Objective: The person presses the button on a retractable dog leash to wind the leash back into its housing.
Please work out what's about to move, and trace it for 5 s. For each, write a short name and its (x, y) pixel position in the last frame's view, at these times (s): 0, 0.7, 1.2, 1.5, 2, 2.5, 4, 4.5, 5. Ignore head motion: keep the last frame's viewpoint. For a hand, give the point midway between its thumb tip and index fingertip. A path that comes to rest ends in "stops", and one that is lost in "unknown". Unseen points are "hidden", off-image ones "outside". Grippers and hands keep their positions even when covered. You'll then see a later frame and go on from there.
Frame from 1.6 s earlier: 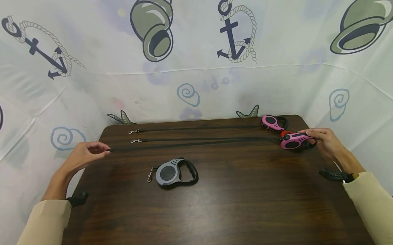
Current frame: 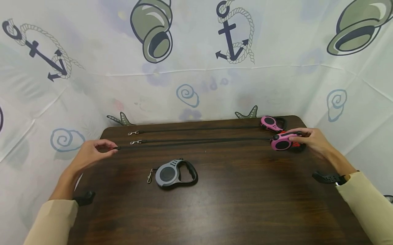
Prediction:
pink retractable dog leash: (287, 142) (280, 143) (277, 143) (275, 143) (270, 143) (266, 143) (251, 147) (247, 148) (242, 149)
left hand: (112, 150) (117, 150) (121, 149) (124, 149) (128, 149) (133, 149) (144, 151) (147, 151) (153, 151)
right hand: (282, 135) (276, 137) (274, 137) (272, 137) (267, 137) (262, 138) (248, 142) (244, 142) (239, 144)

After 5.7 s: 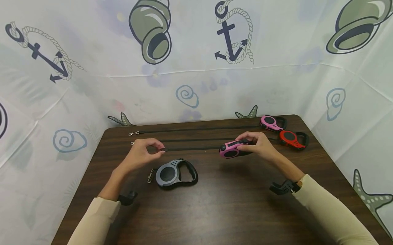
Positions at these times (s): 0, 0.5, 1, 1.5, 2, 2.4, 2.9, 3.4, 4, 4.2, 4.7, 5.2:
pink retractable dog leash: (236, 149) (233, 149) (230, 150) (227, 150) (223, 150) (220, 151) (217, 153) (217, 153) (218, 157) (220, 158) (220, 162) (220, 163)
left hand: (159, 151) (163, 151) (168, 152) (172, 152) (177, 153) (182, 154) (188, 153) (193, 153) (197, 157) (199, 158) stops
right hand: (232, 143) (230, 143) (227, 144) (223, 145) (220, 146) (217, 146) (214, 147) (213, 147) (215, 149) (216, 150) (216, 152) (216, 156)

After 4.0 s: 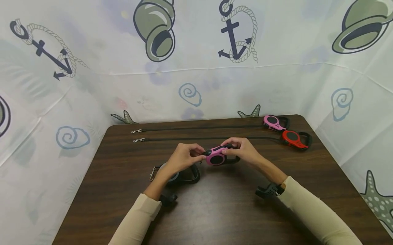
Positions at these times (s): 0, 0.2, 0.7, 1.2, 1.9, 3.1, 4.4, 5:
pink retractable dog leash: (220, 156) (222, 157) (223, 161) (223, 162) (222, 165) stops
left hand: (200, 156) (202, 157) (204, 160) (204, 160) (203, 160) (188, 151) (142, 143) (137, 142)
right hand: (217, 148) (218, 150) (218, 152) (218, 155) (218, 158) (232, 154) (272, 146) (286, 144)

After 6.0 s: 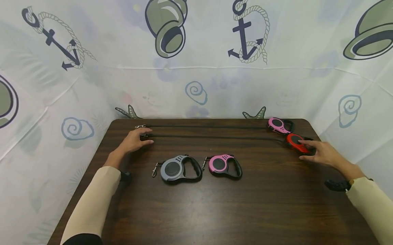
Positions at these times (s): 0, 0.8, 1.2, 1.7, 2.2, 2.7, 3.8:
red retractable dog leash: (300, 144) (300, 144) (300, 144) (299, 144) (299, 144) (302, 143) (308, 141)
left hand: (147, 136) (146, 136) (145, 138) (144, 139) (143, 139) (141, 138) (137, 142)
right hand: (294, 150) (293, 149) (293, 149) (293, 149) (294, 149) (296, 148) (302, 139)

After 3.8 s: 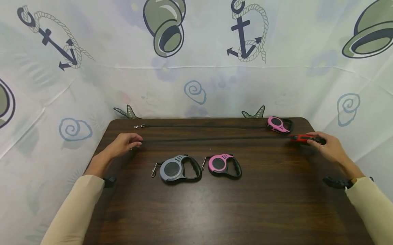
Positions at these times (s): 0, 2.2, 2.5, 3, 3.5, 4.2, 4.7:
red retractable dog leash: (308, 140) (312, 144) (308, 143) (305, 143) (301, 144) (294, 143) (290, 144)
right hand: (302, 138) (311, 135) (307, 134) (303, 135) (297, 137) (290, 138) (286, 138)

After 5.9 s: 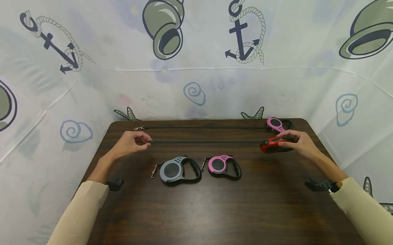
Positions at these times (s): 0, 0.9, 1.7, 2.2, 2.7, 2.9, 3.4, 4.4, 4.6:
red retractable dog leash: (276, 145) (270, 146) (264, 149) (259, 149) (254, 150) (252, 150) (247, 150) (240, 151) (238, 151)
left hand: (146, 144) (151, 144) (156, 147) (160, 148) (164, 149) (166, 149) (171, 151) (179, 152) (180, 153)
right hand: (273, 139) (266, 141) (260, 144) (256, 145) (251, 146) (248, 146) (243, 146) (236, 147) (234, 147)

